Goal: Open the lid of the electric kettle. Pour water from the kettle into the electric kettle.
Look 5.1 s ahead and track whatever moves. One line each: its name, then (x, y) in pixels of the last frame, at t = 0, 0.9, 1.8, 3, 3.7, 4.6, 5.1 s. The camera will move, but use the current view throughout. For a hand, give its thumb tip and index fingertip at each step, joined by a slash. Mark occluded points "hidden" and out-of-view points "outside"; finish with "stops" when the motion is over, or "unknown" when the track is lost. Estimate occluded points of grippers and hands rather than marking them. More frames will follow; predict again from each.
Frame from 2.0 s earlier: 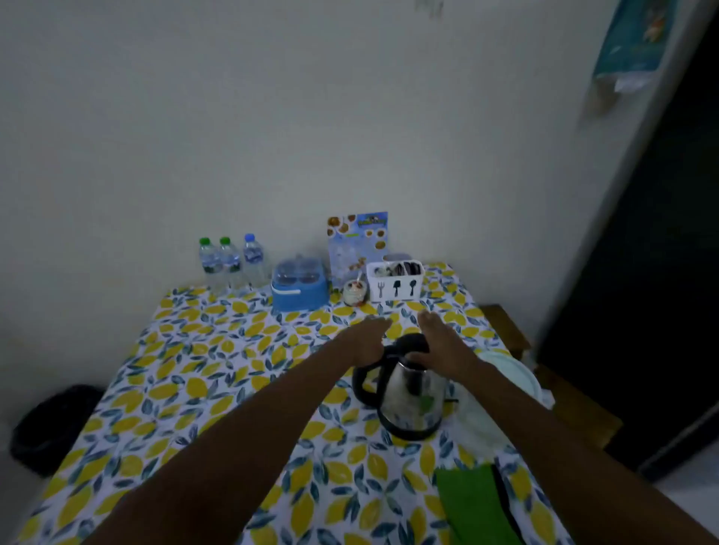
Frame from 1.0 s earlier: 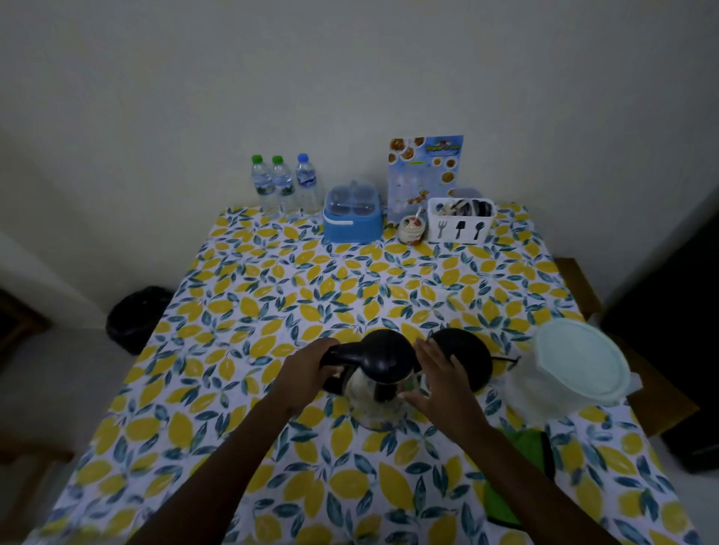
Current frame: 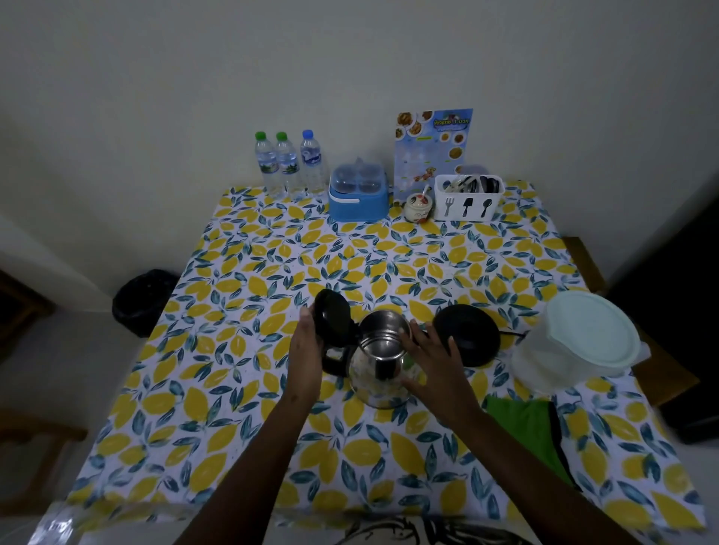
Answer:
translucent pitcher with mint lid: (575, 344) (575, 344) (544, 336) (456, 305) (457, 308) stops
left hand: (313, 312)/(328, 302) (558, 347)/(556, 317) (556, 372)/(567, 319) (464, 341)/(419, 277) (462, 338)/(414, 278) (462, 338)/(412, 278) (463, 343)/(418, 279)
right hand: (398, 378)/(403, 330) (611, 384)/(642, 356) (590, 324)/(597, 354) (456, 264)/(471, 277) (446, 261)/(471, 277) (440, 260)/(462, 273) (448, 264)/(459, 276)

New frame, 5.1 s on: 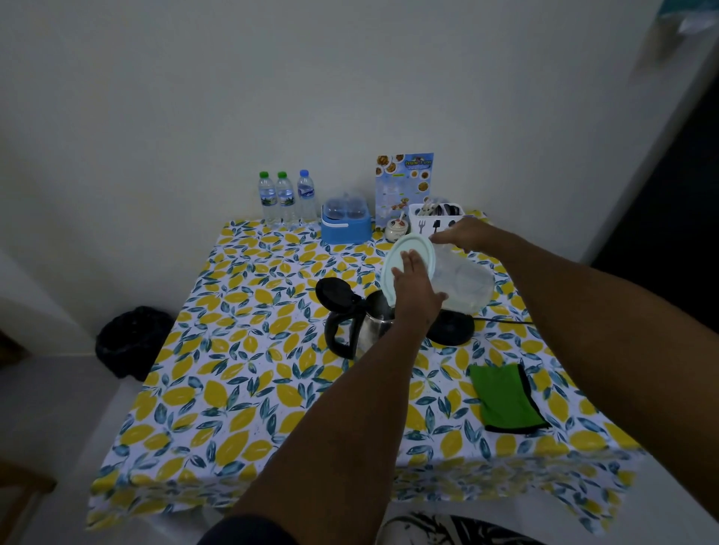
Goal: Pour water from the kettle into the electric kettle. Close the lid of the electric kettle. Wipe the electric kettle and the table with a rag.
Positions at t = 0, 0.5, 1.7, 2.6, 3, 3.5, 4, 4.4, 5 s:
steel electric kettle with black lid and handle: (371, 326) (371, 326) (371, 326) (383, 336) (387, 339) (379, 329) (379, 329) (379, 329) (378, 342)
translucent pitcher with mint lid: (442, 278) (459, 295) (529, 313) stops
green rag with black edge: (508, 398) (508, 398) (508, 398) (508, 398) (508, 398) (508, 398) (505, 392) (458, 338) (366, 311)
left hand: (447, 297)/(410, 254) (470, 309)/(464, 262) (531, 314)/(532, 290) (371, 300)/(352, 266) (396, 312)/(396, 296) (447, 335)/(451, 319) (463, 374)/(464, 361) (429, 322)/(433, 312) (349, 314)/(346, 310)
right hand: (431, 239)/(439, 248) (489, 259)/(491, 273) (565, 302)/(574, 293) (398, 344)/(417, 309) (401, 346)/(420, 312) (447, 366)/(460, 340) (493, 384)/(493, 374) (459, 321)/(457, 314) (356, 289)/(369, 300)

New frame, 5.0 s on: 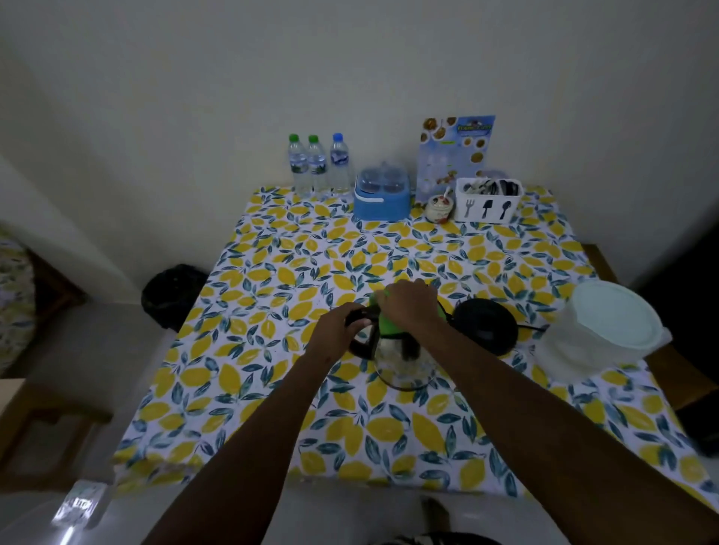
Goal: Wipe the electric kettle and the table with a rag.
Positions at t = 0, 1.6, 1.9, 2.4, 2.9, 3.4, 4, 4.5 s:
steel electric kettle with black lid and handle: (400, 348) (407, 327) (407, 330) (407, 292) stops
green rag with black edge: (389, 317) (389, 350) (437, 363) (449, 347) (423, 357) (389, 358) (453, 364) (489, 345)
left hand: (368, 320)/(366, 314) (366, 328)/(371, 304) (370, 324)/(365, 305) (382, 287)/(377, 278) (351, 379)/(336, 354) (349, 383)/(329, 359) (371, 384)/(362, 357) (443, 391)/(433, 361)
right hand: (379, 291)/(394, 302) (394, 351)/(399, 347) (447, 350)/(438, 349) (448, 355)/(459, 340) (399, 376)/(410, 351) (377, 389)/(375, 364) (443, 377)/(442, 364) (481, 363)/(473, 345)

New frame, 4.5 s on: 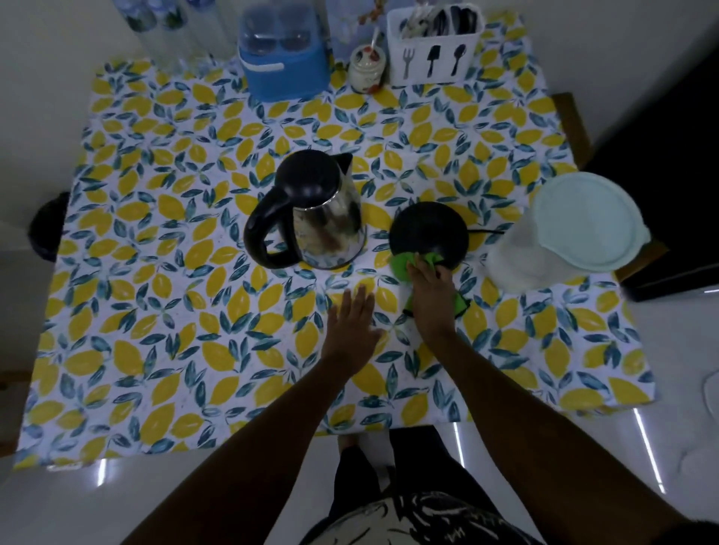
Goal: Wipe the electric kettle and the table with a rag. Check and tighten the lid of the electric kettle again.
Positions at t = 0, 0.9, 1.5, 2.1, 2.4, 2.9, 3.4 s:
steel electric kettle with black lid and handle: (318, 212) (318, 212) (318, 212) (309, 218) (341, 207) (432, 213) (425, 221)
green rag with black edge: (426, 282) (509, 340) (510, 355) stops
left hand: (381, 328)/(369, 294) (421, 342)/(415, 307) (365, 301)/(356, 274) (272, 231)/(265, 216) (302, 213)/(298, 198) (397, 200)/(397, 186) (391, 172)/(379, 124)
right hand: (423, 288)/(415, 266) (470, 344)/(480, 317) (400, 292)/(407, 253) (311, 230)/(304, 168) (344, 222)/(350, 156) (430, 225)/(458, 165) (424, 183)/(449, 131)

